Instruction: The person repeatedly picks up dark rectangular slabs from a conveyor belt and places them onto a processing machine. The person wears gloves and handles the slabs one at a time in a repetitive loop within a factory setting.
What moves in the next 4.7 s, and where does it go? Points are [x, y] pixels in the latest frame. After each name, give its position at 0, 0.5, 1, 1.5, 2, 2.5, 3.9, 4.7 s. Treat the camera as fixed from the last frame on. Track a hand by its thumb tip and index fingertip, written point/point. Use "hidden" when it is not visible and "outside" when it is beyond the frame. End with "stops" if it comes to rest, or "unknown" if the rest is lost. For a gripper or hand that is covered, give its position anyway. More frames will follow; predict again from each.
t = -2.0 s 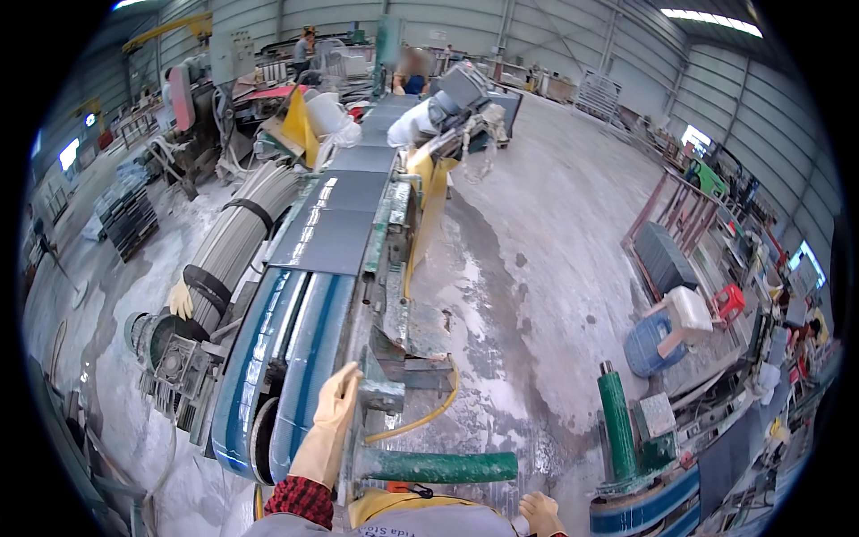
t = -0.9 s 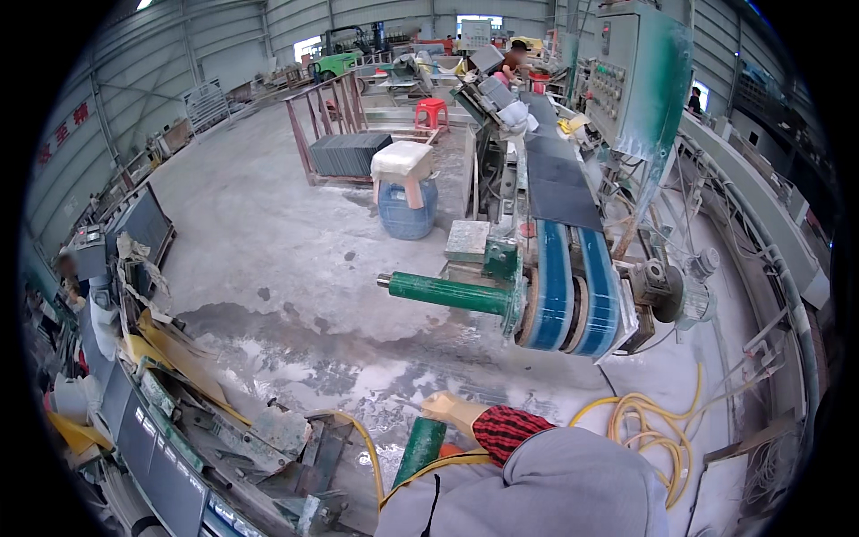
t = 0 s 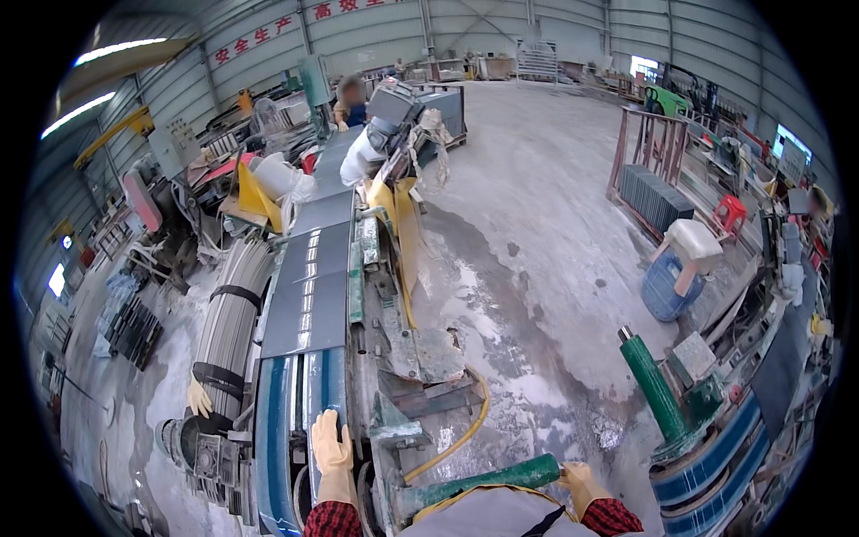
left hand: [344, 428]/[335, 414] [344, 434]/[334, 419] [343, 439]/[334, 424] [344, 443]/[335, 427] [346, 448]/[336, 432] unknown
right hand: [563, 463]/[560, 465] [559, 468]/[559, 471] [556, 468]/[555, 470] [559, 466]/[556, 468] [560, 464]/[557, 470] [561, 466]/[558, 468] [589, 460]/[584, 461] [584, 478]/[583, 478]

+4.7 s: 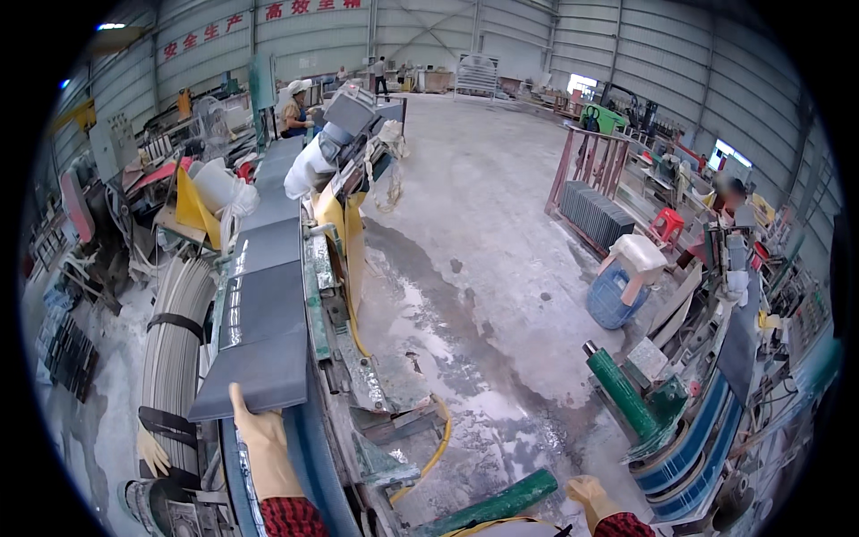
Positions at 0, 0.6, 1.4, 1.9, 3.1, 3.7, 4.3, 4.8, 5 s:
dark gray stone slab: [255, 376] [268, 431] [669, 448] [700, 438] [714, 400] [717, 395] [744, 365] stops
left hand: [236, 391]/[244, 384] [270, 477]/[263, 456] [659, 442]/[655, 441] [688, 420]/[684, 414] [705, 382]/[701, 378] [706, 375]/[701, 369] [743, 342]/[742, 339] [825, 264]/[824, 257] [826, 266]/[826, 257]
right hand: [565, 483]/[563, 483] [548, 463]/[543, 457] [687, 476]/[681, 465] [701, 461]/[701, 457] [716, 417]/[715, 417] [730, 414]/[718, 422] [810, 373]/[816, 364] unknown

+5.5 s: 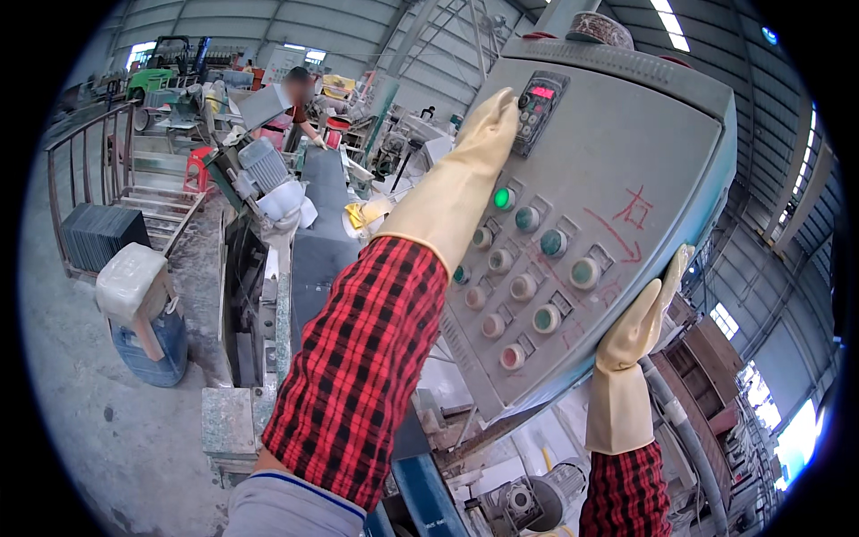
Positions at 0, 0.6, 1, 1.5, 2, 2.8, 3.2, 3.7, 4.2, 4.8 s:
left hand: [515, 111]/[507, 92] [460, 114]/[455, 104] [280, 417]/[280, 394] unknown
right hand: [660, 288]/[682, 252] [660, 286]/[683, 251] [650, 283]/[680, 252] [402, 508]/[390, 490] unknown

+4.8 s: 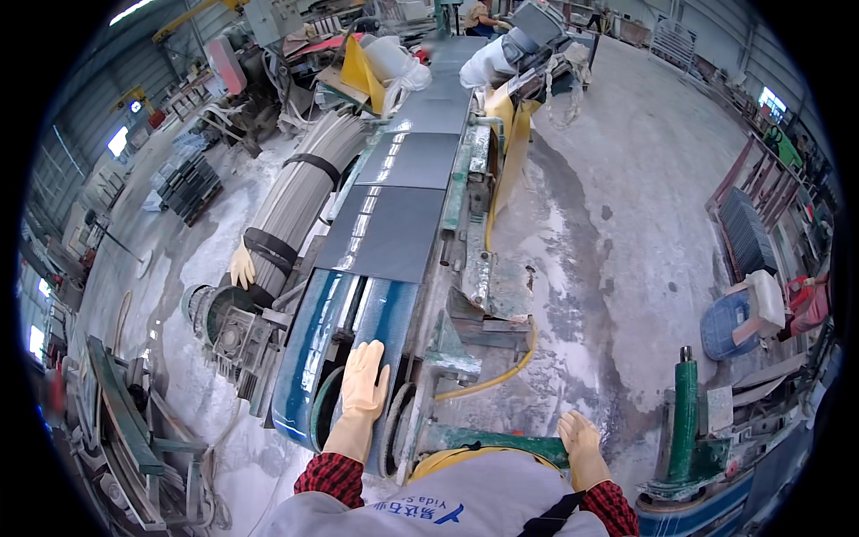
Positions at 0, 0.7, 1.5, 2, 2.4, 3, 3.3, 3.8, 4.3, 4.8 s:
dark gray stone slab: [383, 232] [383, 232] [383, 232] [382, 238] [382, 221] [384, 273] [567, 386] outside outside [747, 515]
left hand: [385, 368]/[380, 346] [383, 374]/[377, 353] [345, 287]/[361, 287] [353, 280]/[355, 290] [356, 245]/[363, 246] [325, 302]/[341, 288] [472, 404]/[490, 376] [686, 500]/[684, 501] [705, 512]/[707, 506] [730, 492]/[728, 493]
right hand: [577, 415]/[573, 411] [577, 415]/[572, 412] [580, 424]/[566, 419] [577, 430]/[567, 424] [581, 447]/[569, 440] [558, 412]/[547, 406] [608, 436]/[584, 406] outside outside [708, 530]/[710, 529]

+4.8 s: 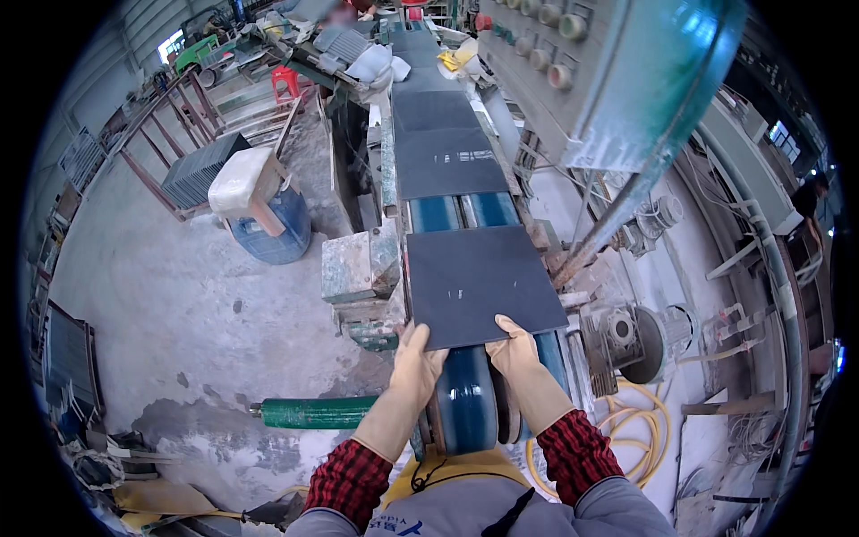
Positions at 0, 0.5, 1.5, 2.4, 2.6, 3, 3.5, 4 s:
dark gray stone slab: [481, 285] [467, 241] [457, 205] stops
left hand: [429, 331]/[435, 319] [428, 294]/[436, 294] [363, 454]/[375, 449] outside outside outside outside outside
right hand: [499, 319]/[497, 310] [488, 273]/[487, 266] [444, 347]/[452, 374] [371, 514]/[367, 521] [361, 532]/[358, 535] outside outside outside

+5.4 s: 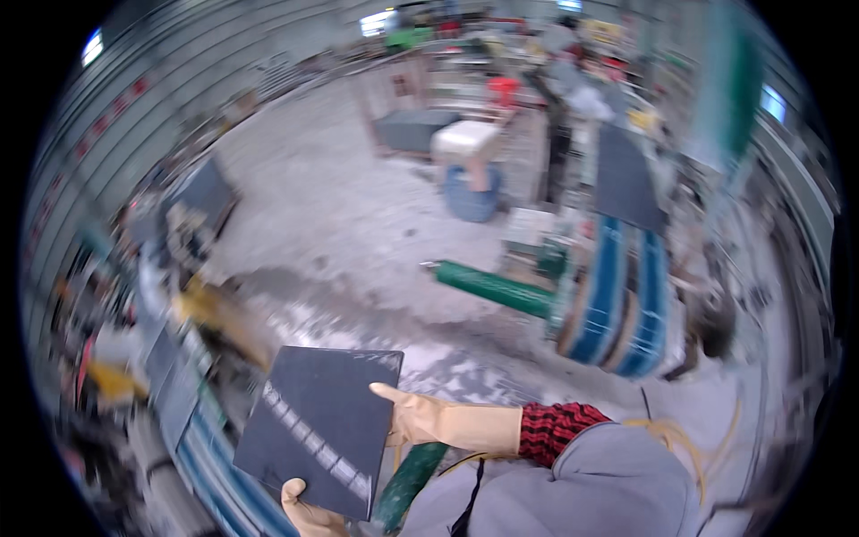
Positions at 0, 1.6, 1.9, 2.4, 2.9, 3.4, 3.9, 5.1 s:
dark gray stone slab: [322, 424] [643, 247] stops
left hand: [303, 485]/[308, 445] [607, 246]/[606, 245] [606, 244]/[606, 243] [565, 227]/[559, 222] [420, 372]/[410, 370] [362, 449]/[351, 445] [271, 493]/[257, 488] [276, 498]/[265, 490]
right hand: [378, 394]/[358, 405] [646, 288]/[646, 284] [645, 285]/[644, 282] [674, 268]/[661, 284] [580, 324]/[564, 342] [503, 367]/[490, 384] [412, 413]/[404, 422] [407, 410]/[407, 419]

